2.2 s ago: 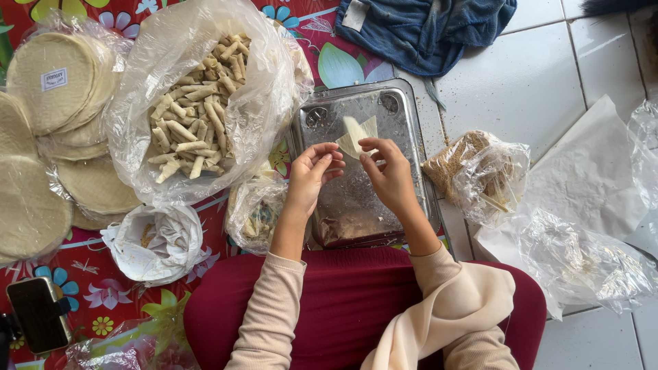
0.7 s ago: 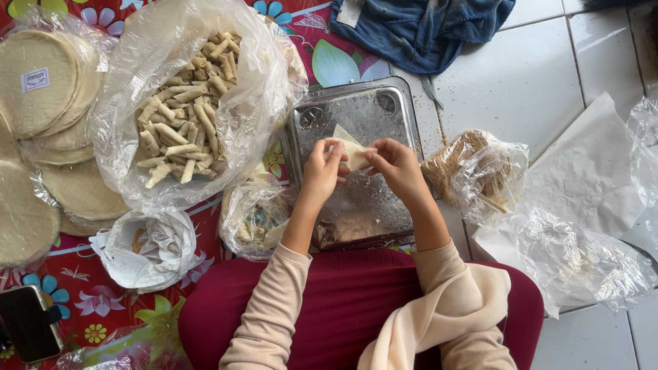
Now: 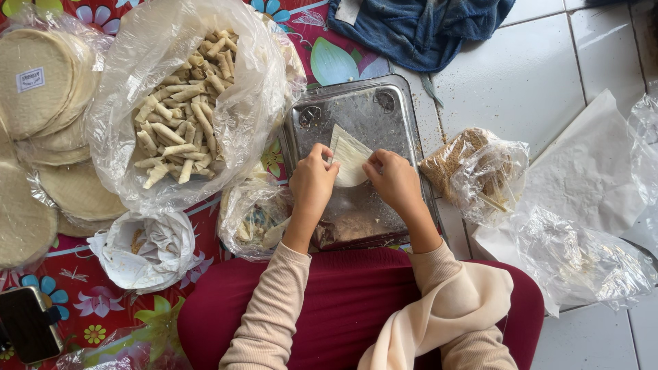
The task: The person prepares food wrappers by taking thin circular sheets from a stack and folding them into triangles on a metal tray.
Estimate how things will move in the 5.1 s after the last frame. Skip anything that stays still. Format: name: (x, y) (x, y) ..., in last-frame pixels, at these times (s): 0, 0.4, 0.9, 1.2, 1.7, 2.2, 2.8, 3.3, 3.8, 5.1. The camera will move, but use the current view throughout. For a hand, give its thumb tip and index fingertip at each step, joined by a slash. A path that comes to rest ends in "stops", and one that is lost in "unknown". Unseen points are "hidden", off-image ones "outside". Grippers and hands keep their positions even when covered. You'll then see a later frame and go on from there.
left hand: (338, 163)/(329, 157) (341, 165)/(326, 163) (331, 157)/(325, 157) (329, 154)/(324, 152) (286, 149)/(283, 147) (205, 212)/(201, 204) (217, 200)/(214, 192) (337, 185)/(329, 163) (339, 178)/(328, 154) (334, 170)/(325, 147)
right hand: (365, 165)/(372, 164) (374, 170)/(383, 162) (378, 166)/(380, 163) (380, 165)/(380, 162) (349, 180)/(340, 174) (283, 210)/(275, 202) (318, 204)/(301, 202) (378, 165)/(348, 143) (368, 152)/(338, 130) (530, 211)/(524, 213)

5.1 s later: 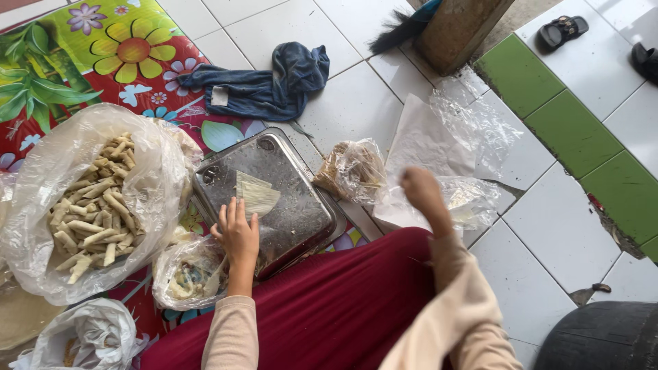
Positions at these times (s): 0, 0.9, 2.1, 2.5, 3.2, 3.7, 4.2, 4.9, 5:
triangular pastry wrapper: hidden hidden (439, 202) (449, 215) (296, 210) (249, 207) stops
clear crinkled plastic bag: (463, 203) (489, 198) (444, 180) (446, 212) (429, 168) stops
left hand: (256, 215)/(241, 201) (292, 225)/(291, 210) (425, 201)/(416, 198) (409, 199)/(408, 197) (266, 235)/(267, 227) (258, 238)/(253, 224) (271, 240)/(250, 223) (271, 230)/(251, 217) (266, 232)/(258, 222)
right hand: (406, 180)/(405, 184) (460, 216)/(467, 209) (460, 211)/(445, 194) (462, 222)/(455, 221) (311, 210)/(311, 209) (279, 214)/(264, 215) (213, 258)/(191, 267) (206, 254)/(190, 260) (240, 226)/(219, 228)

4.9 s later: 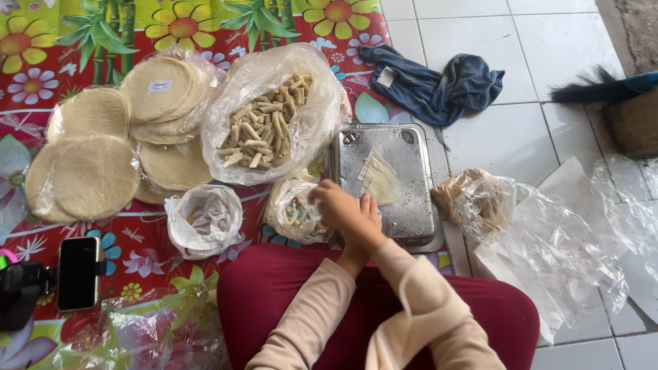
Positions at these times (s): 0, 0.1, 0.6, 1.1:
right hand: (324, 204)/(310, 201) (362, 196)/(347, 188) (408, 183)/(379, 162) (403, 179)/(374, 153)

